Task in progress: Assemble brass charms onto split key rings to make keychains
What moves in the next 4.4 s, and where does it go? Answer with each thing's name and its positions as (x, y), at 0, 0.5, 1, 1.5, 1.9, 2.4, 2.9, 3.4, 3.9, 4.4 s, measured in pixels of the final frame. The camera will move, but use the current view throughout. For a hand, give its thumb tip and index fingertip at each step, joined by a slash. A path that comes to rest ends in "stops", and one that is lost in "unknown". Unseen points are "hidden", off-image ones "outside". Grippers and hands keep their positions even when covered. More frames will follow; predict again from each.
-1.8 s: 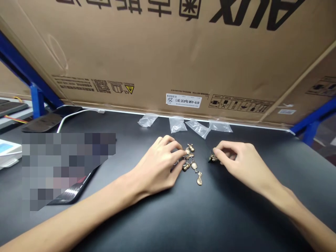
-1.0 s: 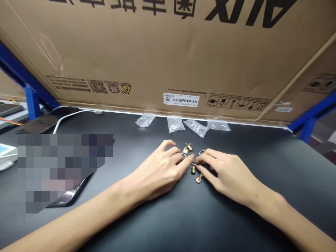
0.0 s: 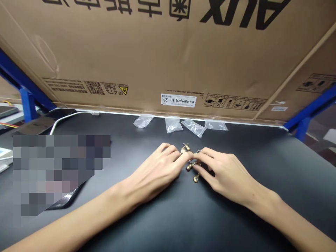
key ring with brass charms: (196, 174) (195, 168) (197, 170) (198, 171) (196, 171) (196, 169) (194, 164) (191, 164) (174, 143) (179, 150)
left hand: (179, 163)/(190, 159) (187, 168)/(187, 166) (195, 168)/(201, 176) (195, 169)/(198, 178) (191, 172)/(195, 178) (188, 164)/(192, 171) (185, 170)/(187, 172) (184, 171)/(185, 175) (174, 147)/(175, 150) (179, 152)/(179, 157)
right hand: (198, 166)/(192, 162) (200, 165)/(190, 159) (201, 162)/(194, 162) (202, 161)/(198, 166) (199, 166)/(195, 163) (205, 168)/(207, 176) (202, 164)/(199, 168) (200, 172)/(194, 171) (192, 171)/(185, 149) (195, 159)/(194, 159)

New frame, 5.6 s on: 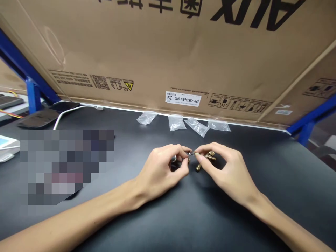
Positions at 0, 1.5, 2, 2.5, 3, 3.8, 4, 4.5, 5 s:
key ring with brass charms: (190, 155) (188, 155) (177, 138) (182, 144) (184, 147) (191, 155) (192, 157) (190, 165) (188, 160)
left hand: (185, 162)/(185, 166) (186, 161)/(186, 165) (177, 136)/(178, 139) (184, 142)/(183, 146) (183, 146)/(183, 150) (187, 161)/(188, 165) (187, 162)/(189, 165) (188, 157)/(190, 159) (183, 155)/(185, 157)
right hand: (199, 157)/(196, 158) (199, 163)/(192, 160) (198, 158)/(191, 152) (194, 162)/(189, 162) (196, 159)/(194, 162) (199, 157)/(197, 159) (199, 157)/(197, 161) (202, 159)/(199, 161) (204, 159)/(200, 160)

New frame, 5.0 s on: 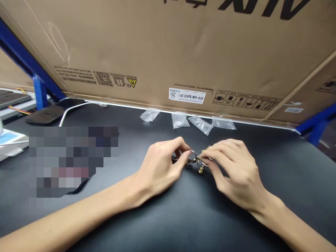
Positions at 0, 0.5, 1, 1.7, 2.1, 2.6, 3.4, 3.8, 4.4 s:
key ring with brass charms: (192, 157) (188, 157) (191, 155) (185, 163) (186, 161) (182, 162) stops
left hand: (187, 153)/(189, 154) (186, 152)/(192, 151) (187, 148)/(189, 151) (187, 164)/(190, 166) (186, 160)/(193, 160) (168, 135)/(166, 143) (162, 129)/(156, 144) (162, 131)/(158, 144) (176, 155)/(179, 152)
right hand: (209, 157)/(204, 158) (207, 158)/(203, 158) (212, 153)/(206, 150) (210, 154)/(207, 155) (212, 153)/(208, 154) (212, 144)/(215, 151) (214, 142)/(223, 159) stops

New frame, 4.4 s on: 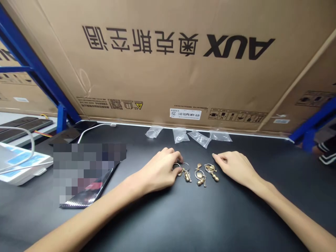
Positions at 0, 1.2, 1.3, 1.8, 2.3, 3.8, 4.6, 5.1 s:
silver split key ring: (176, 167) (193, 157) (199, 164) (197, 165) (198, 166) (192, 166) (198, 161) (198, 165)
brass gourd charm: hidden (193, 167) hidden hidden hidden (191, 177) (200, 175) (198, 185)
left hand: (180, 168)/(182, 165) (194, 157)/(191, 163) (198, 161)/(196, 168) (197, 161)/(197, 160) (200, 163)/(202, 173) (188, 172)/(189, 172) (194, 163)/(198, 171) (191, 167)/(206, 167)
right hand: (214, 155)/(222, 171) (202, 170)/(198, 156) (200, 173)/(195, 168) (204, 171)/(201, 178) (204, 171)/(201, 179) (196, 171)/(198, 189) (198, 167)/(202, 184) (193, 177)/(201, 197)

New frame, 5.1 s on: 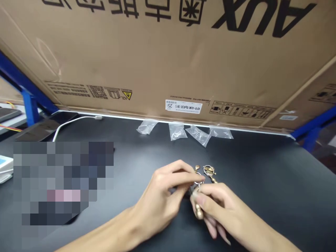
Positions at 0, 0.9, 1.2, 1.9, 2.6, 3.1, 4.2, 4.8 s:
silver split key ring: (198, 179) hidden hidden hidden hidden (171, 162) stops
brass gourd charm: (199, 211) (206, 157) stops
key ring with brass charms: (184, 175) (185, 176) (187, 169) (197, 177) (197, 173) (198, 174) (199, 178) (205, 196)
left hand: (191, 181)/(209, 182) (180, 171)/(183, 171) (183, 165)/(187, 167) (194, 172)/(198, 176) (199, 173)/(196, 178) (199, 170)/(199, 182) (196, 183)/(198, 187) (190, 187)/(192, 189)
right hand: (192, 195)/(200, 216) (220, 158)/(219, 154) (213, 170)/(206, 164) (199, 187)/(194, 181) (198, 183)/(197, 189) (202, 181)/(199, 187) (204, 185)/(196, 187) (208, 190)/(204, 211)

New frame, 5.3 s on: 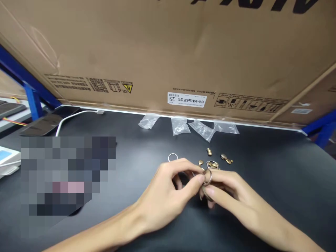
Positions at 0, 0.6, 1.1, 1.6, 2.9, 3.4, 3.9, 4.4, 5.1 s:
key ring with brass charms: (206, 181) (200, 186) (225, 155) (224, 159) hidden hidden hidden (227, 157) (227, 157)
key ring with brass charms: (202, 172) (202, 172) (202, 172) (200, 178) (202, 180) (199, 181) (206, 177) (208, 182) (205, 180)
left hand: (203, 173)/(207, 182) (195, 174)/(205, 178) (181, 166)/(189, 167) (202, 194)/(203, 188) (199, 184)/(200, 180) (195, 177)/(199, 181) (203, 181)/(204, 184) (205, 181)/(210, 185) (206, 182)/(211, 194)
right hand: (206, 185)/(205, 203) (199, 187)/(205, 205) (228, 157)/(228, 162) (228, 157)/(229, 156) (210, 182)/(211, 165) (214, 175)/(209, 165) (210, 177)/(203, 169) (208, 179)/(199, 181) (209, 179)/(205, 184)

